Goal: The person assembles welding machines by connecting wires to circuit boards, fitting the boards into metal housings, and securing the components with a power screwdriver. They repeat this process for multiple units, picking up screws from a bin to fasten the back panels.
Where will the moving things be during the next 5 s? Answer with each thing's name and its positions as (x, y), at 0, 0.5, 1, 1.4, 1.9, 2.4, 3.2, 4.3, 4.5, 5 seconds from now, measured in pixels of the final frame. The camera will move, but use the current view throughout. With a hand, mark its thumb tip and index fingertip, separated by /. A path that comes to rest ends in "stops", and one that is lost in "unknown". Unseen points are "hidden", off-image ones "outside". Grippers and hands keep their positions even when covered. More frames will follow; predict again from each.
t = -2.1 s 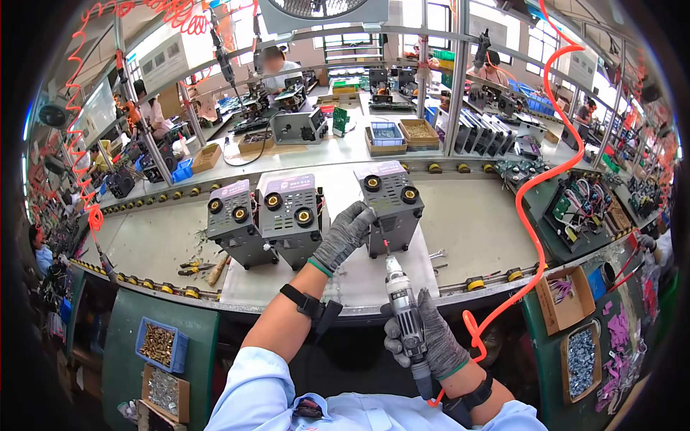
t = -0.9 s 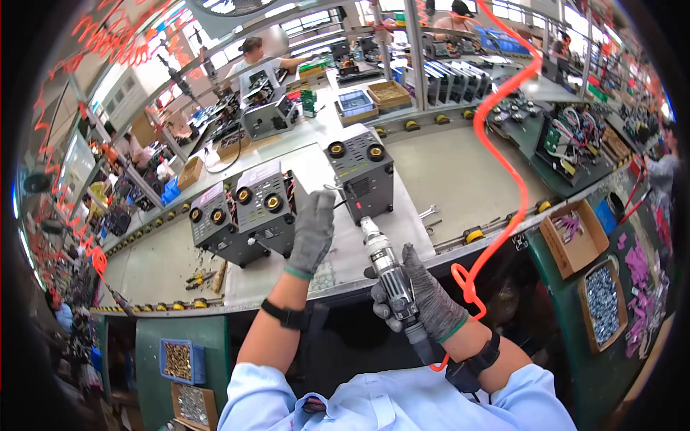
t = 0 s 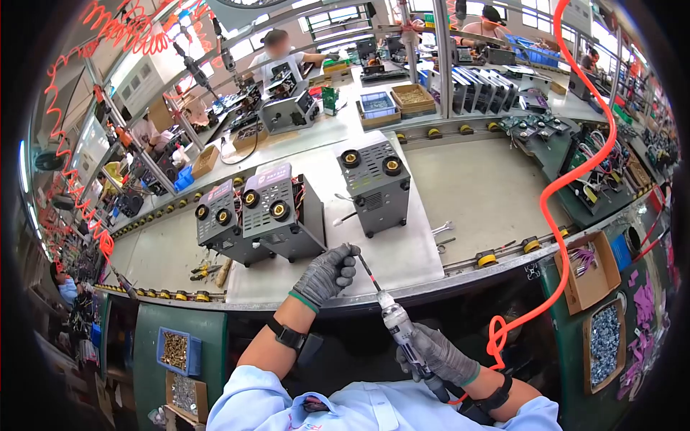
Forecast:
silver pneumatic screwdriver: (403, 334) (404, 330) (403, 326) (422, 316) (443, 283) (451, 276) (440, 280) (439, 280) (439, 278) (430, 280)
small black screw: (351, 248) (351, 240) (353, 236) (380, 211) hidden hidden hidden hidden hidden hidden
left hand: (349, 247)/(357, 251) (347, 238)/(358, 251) (351, 233)/(364, 247) (378, 207)/(389, 226) (398, 149)/(383, 151) (399, 153)/(387, 157) stops
right hand: (416, 335)/(397, 336) (416, 333)/(398, 334) (417, 323)/(395, 329) (438, 315)/(411, 319) (460, 273)/(437, 291) (469, 262)/(444, 285) (462, 260)/(428, 282) (465, 261)/(417, 275) (462, 261)/(418, 274) (447, 265)/(421, 276)

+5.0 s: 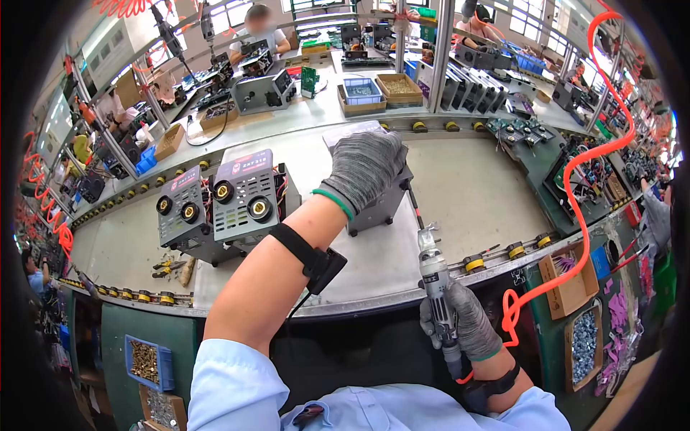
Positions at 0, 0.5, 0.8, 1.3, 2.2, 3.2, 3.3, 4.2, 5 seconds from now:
silver pneumatic screwdriver: (438, 295) (442, 292) (441, 290) (456, 285) (383, 347) (368, 348) (368, 347) (356, 344) (314, 356)
small black screw: hidden hidden hidden hidden (250, 299) (250, 299) (250, 299) (245, 281) (210, 289)
left hand: (402, 149)/(385, 153) (401, 149)/(384, 156) (398, 149)/(382, 155) (398, 145)/(382, 146) (254, 283)/(252, 285) (268, 296)/(262, 291) (266, 296)/(260, 290) (272, 284)/(267, 276) (245, 265)/(255, 279)
right hand: (460, 281)/(425, 289) (467, 272)/(425, 286) (469, 269)/(424, 284) (483, 264)/(439, 273) (392, 343)/(376, 339) (375, 350)/(365, 345) (374, 351)/(366, 346) (362, 346)/(356, 342) (313, 366)/(317, 351)

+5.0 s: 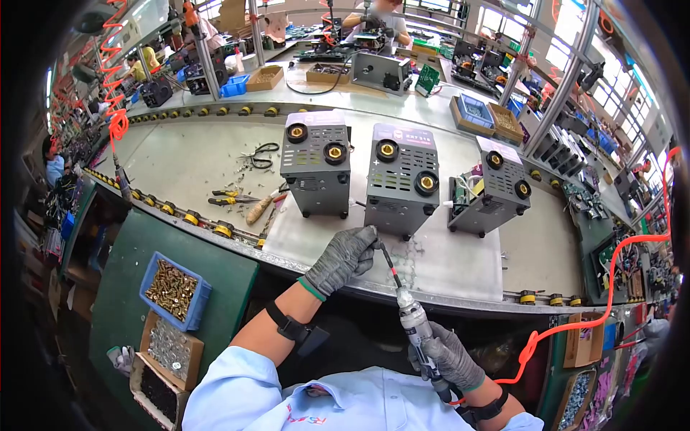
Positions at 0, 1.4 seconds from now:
silver pneumatic screwdriver: (418, 336) (448, 338)
small black screw: (377, 244) (464, 225)
left hand: (373, 229)/(376, 247) (403, 196)/(399, 205)
right hand: (428, 345)/(412, 332) (468, 338)/(435, 336)

